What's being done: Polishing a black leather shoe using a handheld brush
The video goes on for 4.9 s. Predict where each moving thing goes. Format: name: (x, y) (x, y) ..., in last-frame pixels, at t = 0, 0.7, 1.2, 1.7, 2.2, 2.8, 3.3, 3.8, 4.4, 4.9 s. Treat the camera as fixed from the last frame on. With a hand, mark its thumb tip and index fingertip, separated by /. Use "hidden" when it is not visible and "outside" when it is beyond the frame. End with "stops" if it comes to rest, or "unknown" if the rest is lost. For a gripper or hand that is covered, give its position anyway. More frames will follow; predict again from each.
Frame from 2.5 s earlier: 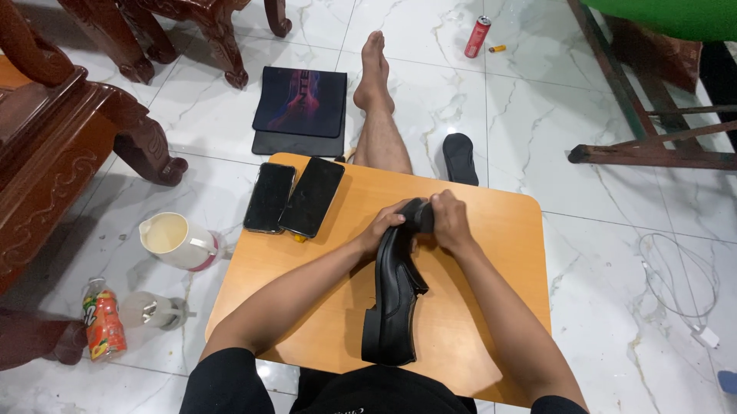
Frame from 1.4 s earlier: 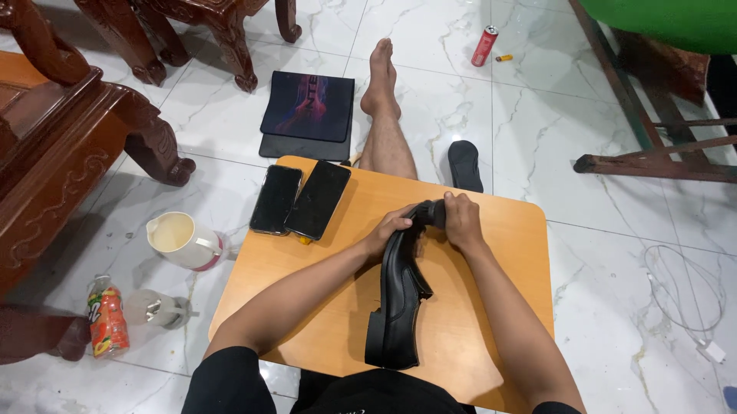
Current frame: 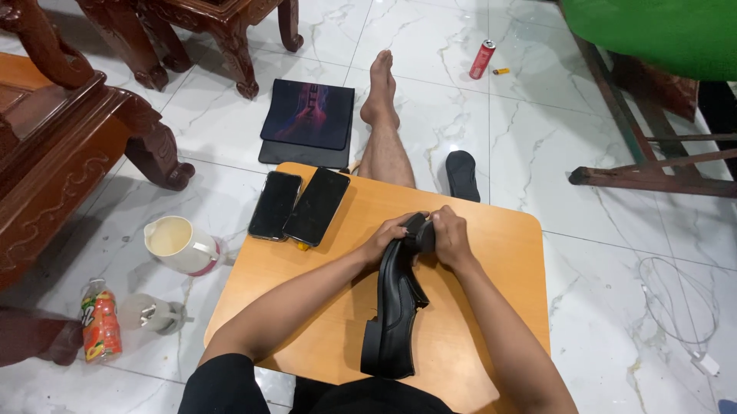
small black shoe brush: (426, 235) (433, 224) (426, 236) (430, 229) (434, 222) (433, 224) (424, 233) (429, 229) (427, 232) (437, 223)

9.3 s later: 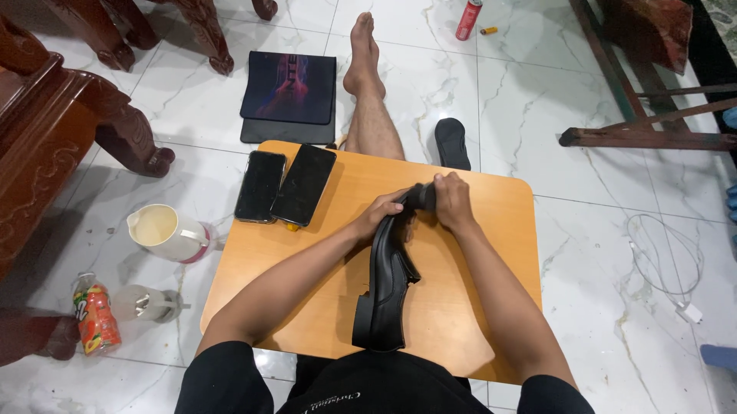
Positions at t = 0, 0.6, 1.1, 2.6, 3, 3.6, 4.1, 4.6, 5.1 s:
left hand: (400, 207)/(421, 190) (399, 208)/(419, 192) (398, 206)/(419, 187) (399, 205)/(405, 168) (398, 207)/(405, 169) (400, 206)/(408, 170) stops
right hand: (438, 179)/(434, 195) (439, 181)/(436, 198) (439, 177)/(435, 183) (436, 191)/(429, 179) (435, 190)/(427, 182) (439, 190)/(426, 171) (440, 188)/(422, 175) (440, 191)/(422, 175) (437, 194)/(421, 176)

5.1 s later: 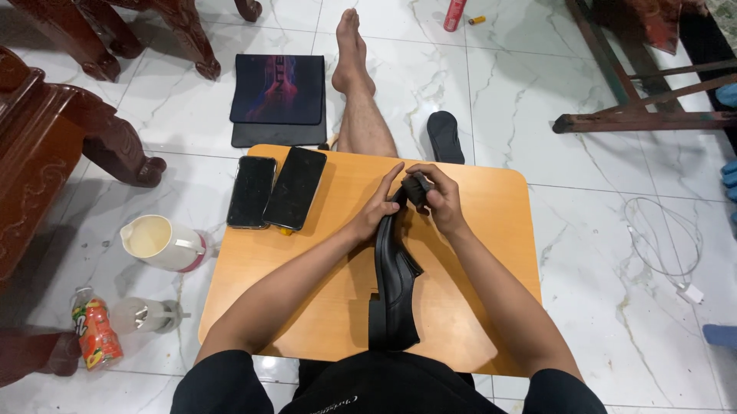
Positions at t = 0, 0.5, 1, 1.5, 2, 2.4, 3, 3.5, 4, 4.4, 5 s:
right hand: (427, 189)/(411, 172) (430, 188)/(409, 171) (429, 183)/(409, 169) (428, 185)/(409, 172) (426, 184)/(409, 172) (427, 192)/(408, 169) (427, 184)/(404, 166) (434, 184)/(408, 166) (440, 180)/(409, 163) (434, 179)/(409, 167) (433, 177)/(408, 165)

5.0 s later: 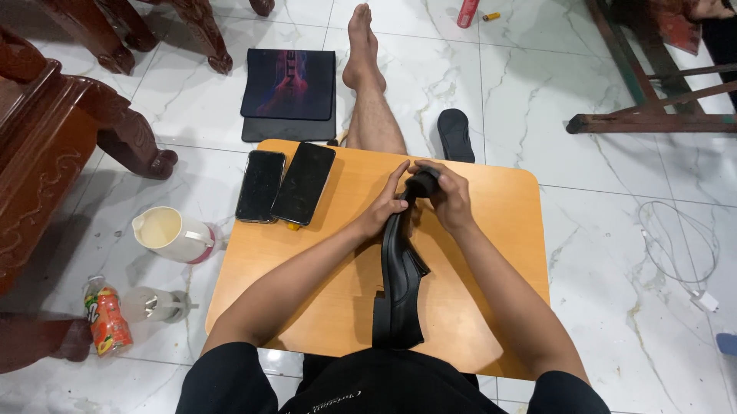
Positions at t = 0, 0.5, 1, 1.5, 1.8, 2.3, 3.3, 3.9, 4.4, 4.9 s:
black leather shoe: (400, 277) (401, 277) (399, 276) (399, 275) (401, 276) (400, 274) (393, 270) (381, 270) (381, 271) (377, 275)
small black shoe brush: (424, 182) (428, 183) (422, 184) (424, 182) (423, 183) (426, 180) (413, 205) (389, 234) (398, 218) (389, 234)
left hand: (403, 201)/(407, 162) (406, 205)/(412, 164) (405, 204)/(411, 163) (404, 202)/(407, 163) (406, 203)/(408, 162) (403, 202)/(407, 161) (396, 181)/(409, 162) (409, 205)/(412, 182) (409, 209)/(415, 192) (408, 207)/(414, 198)
right hand: (445, 175)/(419, 162) (449, 180)/(423, 163) (443, 179)/(420, 165) (442, 179)/(417, 164) (445, 179)/(417, 165) (445, 178)/(419, 163) (400, 225)/(405, 179) (377, 260)/(367, 216) (380, 252)/(375, 214) (375, 242)/(364, 221)

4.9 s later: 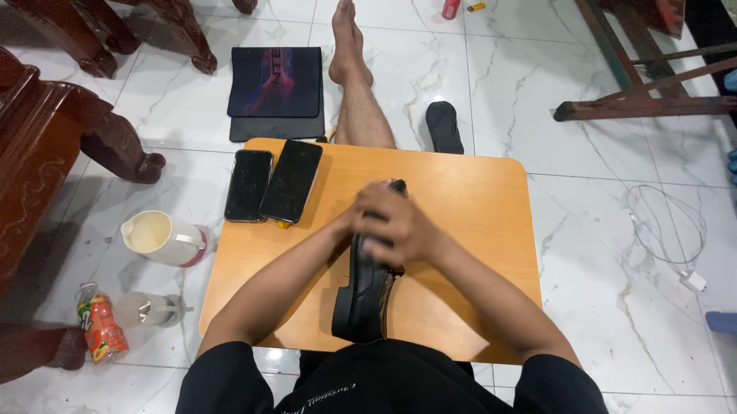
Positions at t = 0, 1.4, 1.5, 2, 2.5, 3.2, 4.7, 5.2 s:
black leather shoe: (367, 270) (372, 266) (368, 263) (372, 265) (369, 266) (377, 267) (386, 268) (385, 267)
small black shoe brush: (377, 229) (388, 208) (379, 224) (396, 201) (378, 222) (396, 203) (402, 190) (391, 203)
left hand: (396, 202)/(403, 193) (364, 211)/(371, 202) (351, 223)/(357, 213) (344, 251)/(349, 236) (342, 258)/(347, 239) (398, 202)/(400, 177) (391, 187)/(401, 190) (384, 180)/(398, 192)
right hand: (362, 238)/(351, 217) (376, 215)/(366, 199) (367, 236)/(355, 221) (388, 204)/(375, 186) (376, 219)/(364, 201) (397, 202)/(379, 179) (412, 185)/(395, 159) (403, 190)/(382, 163)

